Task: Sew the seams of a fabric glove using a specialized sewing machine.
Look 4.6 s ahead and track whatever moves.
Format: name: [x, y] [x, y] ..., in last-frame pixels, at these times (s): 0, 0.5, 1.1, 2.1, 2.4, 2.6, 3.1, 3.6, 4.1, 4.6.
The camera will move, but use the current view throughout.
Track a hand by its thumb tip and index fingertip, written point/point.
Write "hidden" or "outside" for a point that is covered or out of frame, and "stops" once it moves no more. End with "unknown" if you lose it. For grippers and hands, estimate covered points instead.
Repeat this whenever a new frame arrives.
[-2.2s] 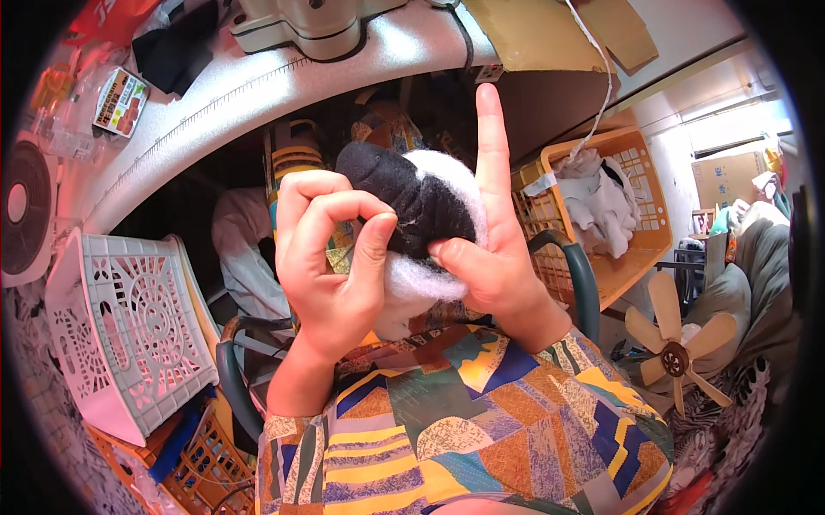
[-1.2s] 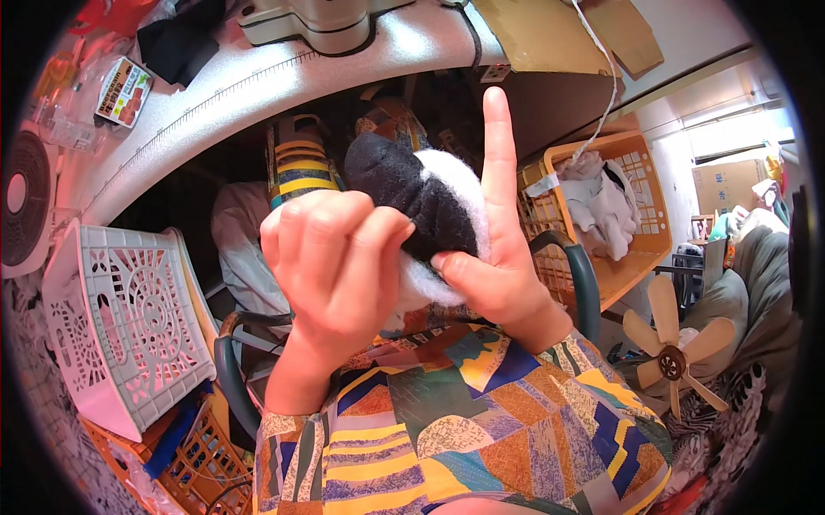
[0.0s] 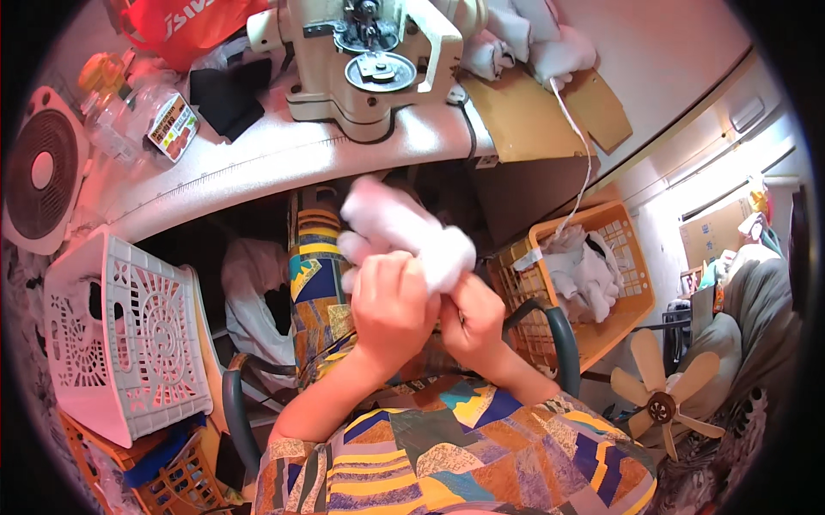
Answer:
white fleece glove with black lining: [406, 238] [418, 215] [438, 220] [469, 239] [388, 311] [376, 320] [386, 338] [385, 261] [371, 276] [383, 259]
left hand: [428, 284]/[421, 264] [451, 292]/[441, 291] [461, 306]/[455, 307] [461, 337]/[447, 304] [228, 276]/[315, 215] [223, 334]/[287, 209] [261, 253]/[287, 278] [270, 109]/[272, 98] [273, 99]/[270, 99] [344, 215]/[349, 209]
right hand: [442, 293]/[435, 278] [457, 252]/[425, 239] [428, 190]/[401, 161] [485, 185]/[447, 176] [347, 365]/[306, 306] [337, 370]/[290, 337] [344, 367]/[312, 334] [422, 264]/[393, 253] [428, 313]/[412, 319] [407, 214]/[386, 224]

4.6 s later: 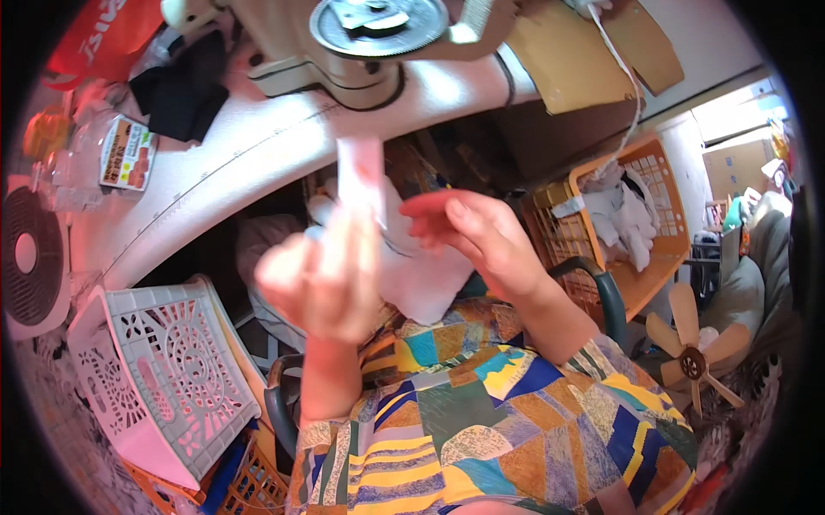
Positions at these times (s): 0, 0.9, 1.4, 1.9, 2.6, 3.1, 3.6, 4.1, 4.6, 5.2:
white fleece glove with black lining: [415, 264] [395, 217] [351, 190] [344, 193] [326, 163] [292, 39] [307, 35] outside [458, 118] [336, 192]
small white label: [361, 178] [385, 221] [401, 249] [390, 235] [392, 187] [294, 108] [305, 109] hidden hidden hidden
left hand: [355, 219]/[360, 215] [357, 232]/[356, 197] [341, 197]/[343, 196] [349, 202]/[347, 207] [365, 150]/[351, 135] [274, 63]/[264, 75] [296, 61]/[274, 62] [305, 48]/[300, 56] [328, 77]/[315, 95] [375, 218]/[353, 150]
right hand: [439, 201]/[412, 215] [399, 263]/[406, 248] [391, 233]/[390, 209] [374, 222]/[388, 207] [384, 139]/[400, 106] [408, 32]/[397, 14] [431, 30]/[418, 12] outside [392, 97]/[377, 57] [403, 159]/[389, 136]

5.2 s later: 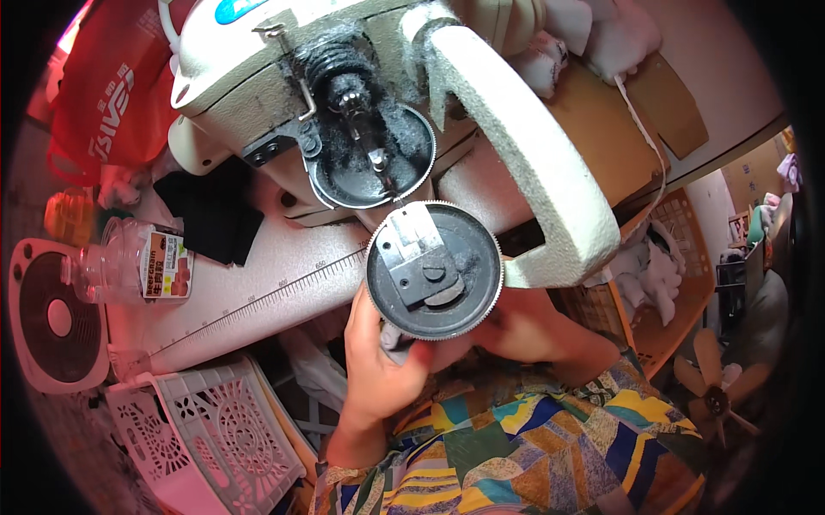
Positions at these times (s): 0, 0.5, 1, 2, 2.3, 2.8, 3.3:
white fleece glove with black lining: [392, 339] [392, 345] [359, 310] [344, 248] [348, 241] [470, 200] [369, 224]
left hand: [423, 341]/[399, 276] [375, 324]/[378, 305] [393, 282]/[380, 278] [359, 253]/[334, 257] [353, 250]/[333, 254] [335, 244]/[345, 254] [326, 248]/[349, 250]
right hand: [448, 307]/[436, 289] [436, 320]/[426, 298] [453, 278]/[451, 243] [466, 182]/[459, 169] [468, 172]/[465, 164] [473, 159]/[464, 155] [431, 189]/[411, 166]

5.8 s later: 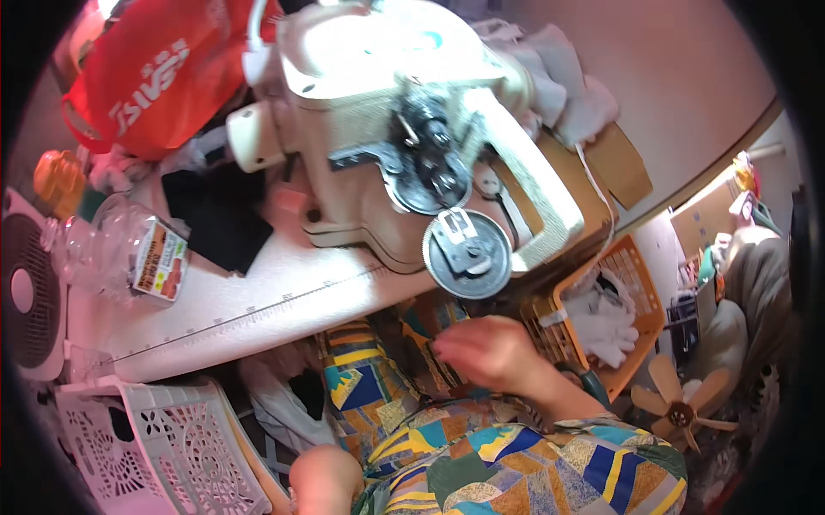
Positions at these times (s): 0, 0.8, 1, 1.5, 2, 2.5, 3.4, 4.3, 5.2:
white fleece glove with black lining: [586, 111] [586, 111] [586, 111] [576, 134] [624, 73] outside [699, 118] [351, 386] [349, 401]
right hand: [449, 360]/[444, 346] [589, 110]/[606, 90] [579, 75]/[593, 64] [578, 115]/[593, 118] [646, 42]/[648, 42] [636, 23]/[622, 16] [736, 125]/[717, 104] [385, 379]/[368, 318] [433, 261]/[330, 260]

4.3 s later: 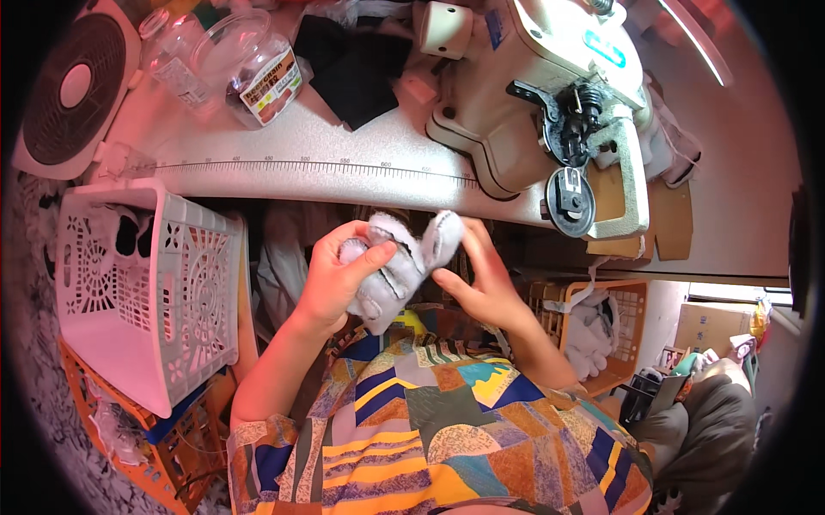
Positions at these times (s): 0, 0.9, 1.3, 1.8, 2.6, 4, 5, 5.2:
white fleece glove with black lining: [397, 268] [384, 279] [365, 260] [369, 290] [387, 273] [351, 264] [373, 300] [364, 291]
left hand: [390, 246]/[385, 238] [378, 265]/[370, 259] [399, 303]/[396, 285] [345, 255]/[330, 233] [403, 322]/[375, 287] [369, 287]/[348, 289] [333, 271]/[365, 257] [311, 273]/[338, 255]
right hand: [433, 273]/[446, 217] [551, 198]/[459, 155] unknown

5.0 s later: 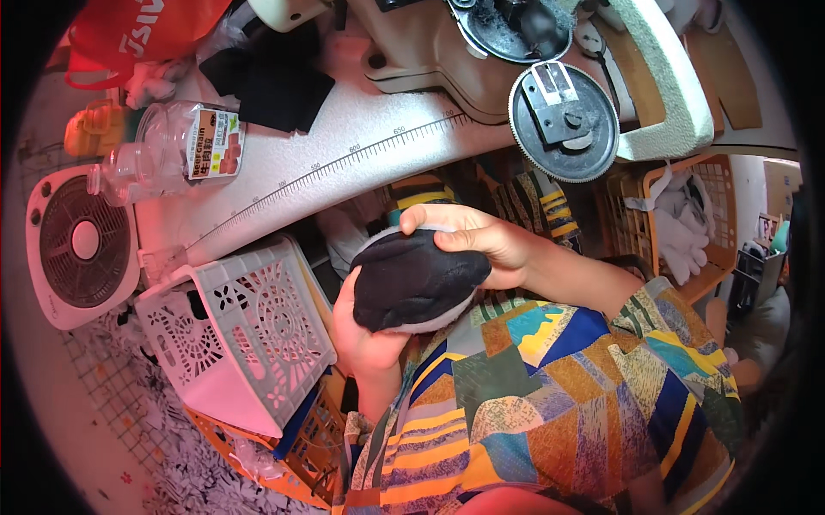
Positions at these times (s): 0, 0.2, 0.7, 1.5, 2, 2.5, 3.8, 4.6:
white fleece glove with black lining: [415, 281] [403, 275] [367, 258] [399, 257] [402, 265] [401, 261] [400, 278] [386, 267]
left hand: [356, 276]/[379, 252] [331, 293]/[357, 257] [405, 258]/[347, 258] [385, 252]/[364, 230] [393, 276]/[377, 267] [430, 283]/[402, 264] [419, 292]/[392, 280] [376, 263]/[347, 247]
right hand: [439, 242]/[400, 228] [444, 246]/[399, 221] [389, 263]/[392, 252] [434, 281]/[360, 221] [424, 274]/[389, 209] [414, 260]/[391, 241] [416, 272]/[387, 248] [397, 291]/[362, 222]

